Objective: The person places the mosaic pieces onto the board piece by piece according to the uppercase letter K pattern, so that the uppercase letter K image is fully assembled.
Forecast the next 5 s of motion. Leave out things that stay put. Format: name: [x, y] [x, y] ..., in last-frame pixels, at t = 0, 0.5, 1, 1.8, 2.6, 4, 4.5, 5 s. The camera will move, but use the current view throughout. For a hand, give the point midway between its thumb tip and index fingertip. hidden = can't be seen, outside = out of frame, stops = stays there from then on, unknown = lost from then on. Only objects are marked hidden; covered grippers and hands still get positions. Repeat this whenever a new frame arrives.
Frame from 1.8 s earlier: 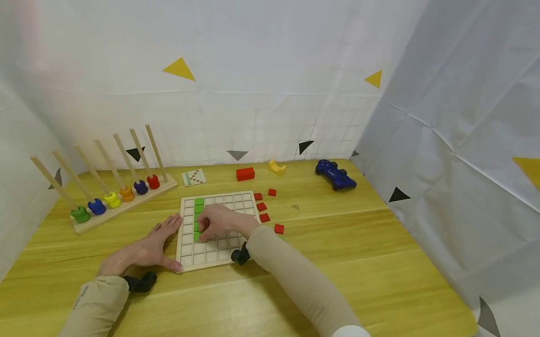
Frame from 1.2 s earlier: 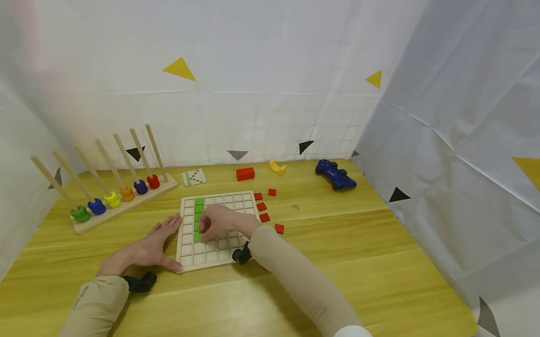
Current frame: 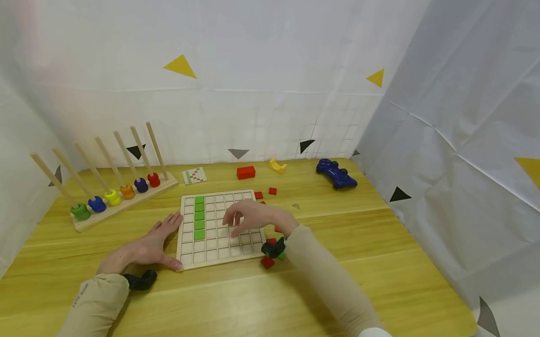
green square tile: hidden [281, 241] [281, 241] [280, 236] [278, 231] [231, 228] [199, 241] [199, 246]
right hand: [234, 232] [270, 234] [287, 232] [287, 237] [286, 233] [241, 232] [209, 243] [208, 247]

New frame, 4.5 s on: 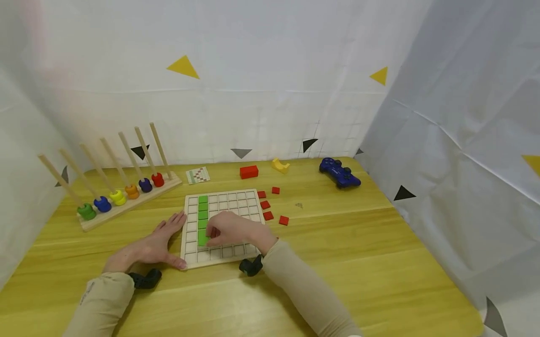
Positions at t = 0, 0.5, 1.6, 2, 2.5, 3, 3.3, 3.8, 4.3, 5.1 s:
green square tile: [285, 252] [285, 252] [285, 252] [285, 252] [285, 252] [285, 252] [285, 252] [283, 253] [283, 244] [283, 233]
red square tile: [275, 242] [275, 242] [275, 242] [275, 242] [275, 242] [275, 242] [275, 242] [275, 242] [274, 240] [272, 228]
right hand: [212, 242] [212, 247] [211, 246] [211, 246] [232, 236] [272, 231] [281, 232] [285, 244] [288, 241] [289, 233]

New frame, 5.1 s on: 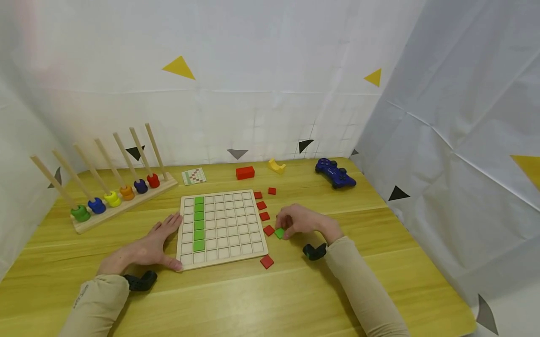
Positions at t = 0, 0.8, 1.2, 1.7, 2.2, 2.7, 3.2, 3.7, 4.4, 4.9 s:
green square tile: [279, 233] [280, 231] [276, 228] [240, 228] [206, 237] [200, 254] stops
right hand: [286, 233] [286, 232] [282, 229] [247, 231] [214, 239] [207, 253] [206, 256] [207, 259] [206, 257] [207, 248]

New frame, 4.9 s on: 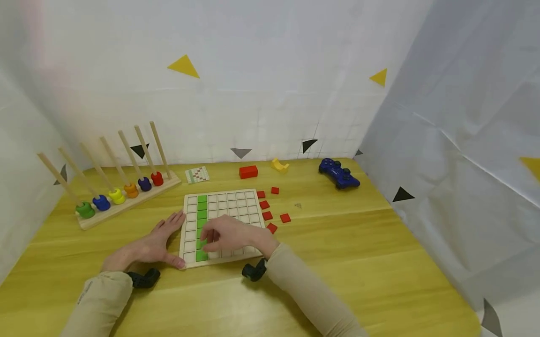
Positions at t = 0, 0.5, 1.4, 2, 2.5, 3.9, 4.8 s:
red square tile: [275, 190] [275, 191] [275, 193] [277, 196] [277, 198] [240, 195] [240, 196]
right hand: [210, 247] [256, 198] [280, 195] [283, 198] [283, 199] [247, 197] [247, 194]

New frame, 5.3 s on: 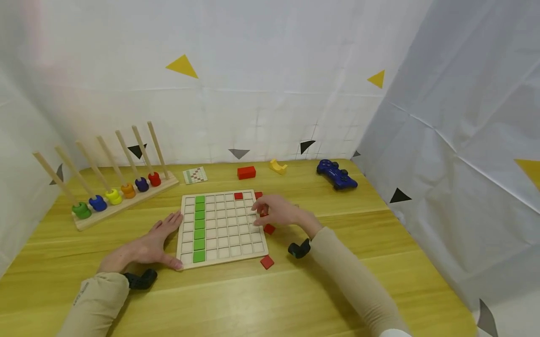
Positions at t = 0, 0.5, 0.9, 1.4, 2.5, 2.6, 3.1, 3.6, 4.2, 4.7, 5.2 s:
red square tile: [267, 262] [267, 263] [277, 243] [277, 235] [275, 232] [274, 230] [246, 212] [231, 205] stops
right hand: [259, 218] [272, 249] [282, 237] [283, 236] [283, 234] [281, 232] [254, 213] [239, 205] stops

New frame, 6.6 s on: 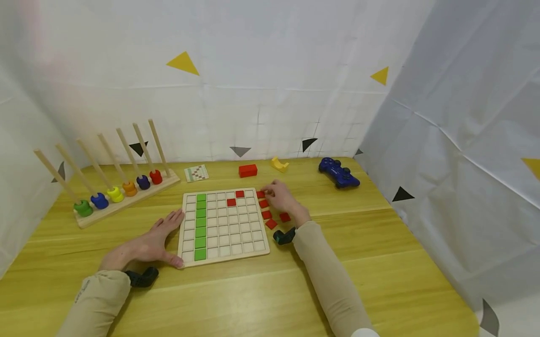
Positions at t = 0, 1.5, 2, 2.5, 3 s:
red square tile: [261, 194] [264, 197] [248, 195] [226, 202] [222, 212]
right hand: [268, 194] [271, 198] [248, 196] [234, 204] [230, 213]

